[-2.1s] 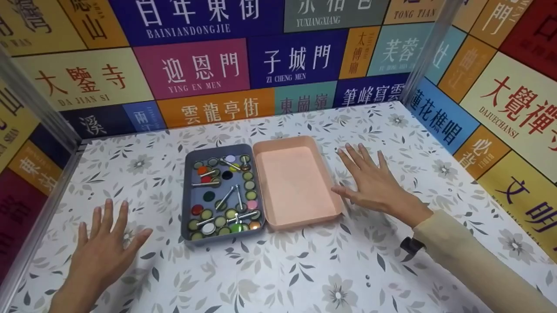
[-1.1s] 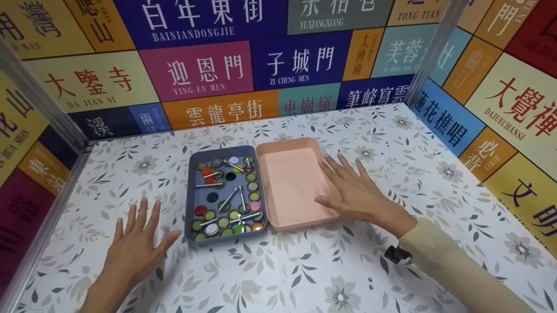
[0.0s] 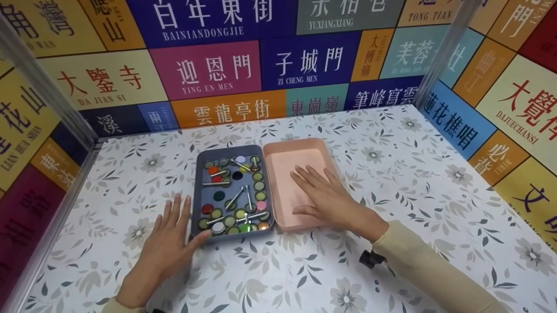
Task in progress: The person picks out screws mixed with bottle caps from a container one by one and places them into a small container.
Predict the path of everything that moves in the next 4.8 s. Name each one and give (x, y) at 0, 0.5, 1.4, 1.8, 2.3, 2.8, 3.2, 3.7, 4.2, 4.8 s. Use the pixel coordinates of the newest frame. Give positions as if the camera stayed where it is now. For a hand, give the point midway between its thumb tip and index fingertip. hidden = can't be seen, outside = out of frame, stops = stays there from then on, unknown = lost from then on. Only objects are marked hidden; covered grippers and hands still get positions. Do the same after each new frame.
right hand: (298, 188) (277, 195) (254, 207) (250, 211) (247, 212) (252, 211) (255, 210) (255, 212) (255, 212) (254, 208)

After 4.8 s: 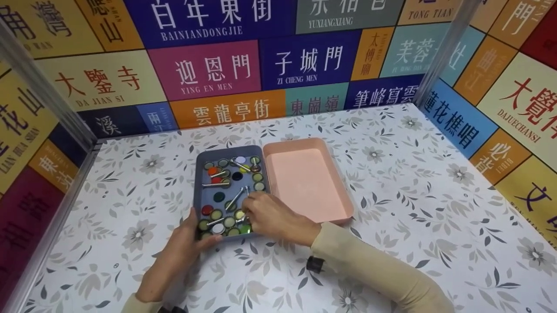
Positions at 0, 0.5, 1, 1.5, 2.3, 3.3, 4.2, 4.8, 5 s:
short silver screw: hidden (249, 208) (254, 204) (261, 194) (273, 179) (279, 164) (281, 157) stops
right hand: (254, 209) (254, 206) (262, 197) (269, 189) (281, 174) (288, 159) (291, 152) stops

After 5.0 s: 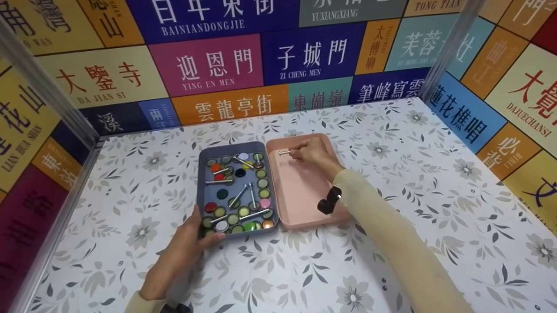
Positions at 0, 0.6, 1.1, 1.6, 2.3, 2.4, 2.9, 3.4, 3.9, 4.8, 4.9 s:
short silver screw: (286, 153) (290, 157) (293, 158) (293, 159) (293, 161) stops
right hand: (296, 149) (299, 152) (302, 153) (304, 152) (302, 153) (302, 153) (301, 152) (296, 152) (282, 161) (266, 177) (266, 181)

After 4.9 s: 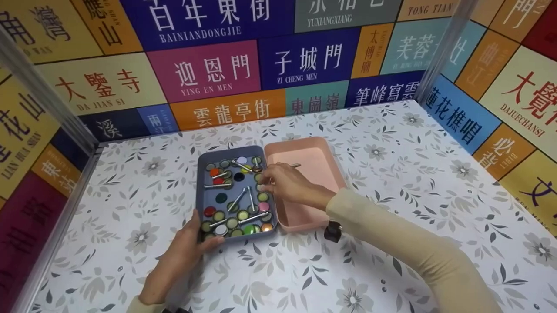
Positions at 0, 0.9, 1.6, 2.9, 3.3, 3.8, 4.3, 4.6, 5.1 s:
long silver screw: (254, 217) (254, 217) (254, 217) (252, 218) (252, 217) (251, 214) (251, 208) (252, 206) (253, 200)
right hand: (265, 184) (259, 203) (263, 211) (269, 210) (269, 209) (271, 207) (269, 203) (271, 199) (271, 192)

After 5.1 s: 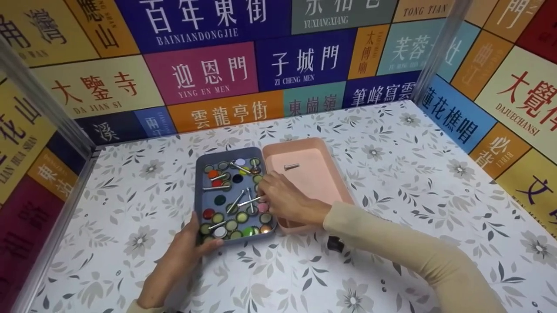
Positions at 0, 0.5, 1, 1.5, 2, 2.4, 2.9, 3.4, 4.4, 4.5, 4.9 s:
long silver screw: (252, 202) (260, 194) (268, 186) (275, 179) (281, 175) (285, 175) stops
right hand: (270, 193) (280, 188) (284, 180) (291, 173) (297, 170) (299, 169) stops

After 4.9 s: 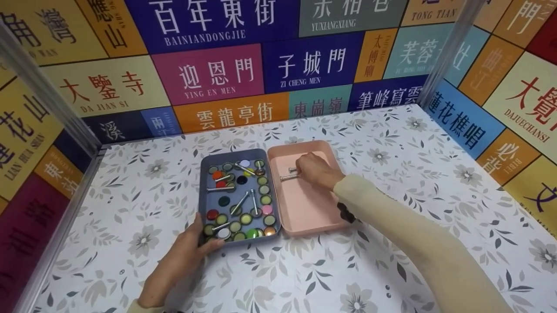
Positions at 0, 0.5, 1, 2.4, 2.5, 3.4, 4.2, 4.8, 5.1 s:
right hand: (306, 170) (307, 169) (303, 169) (285, 182) (284, 183) (270, 201) (252, 210) (242, 212) (240, 212)

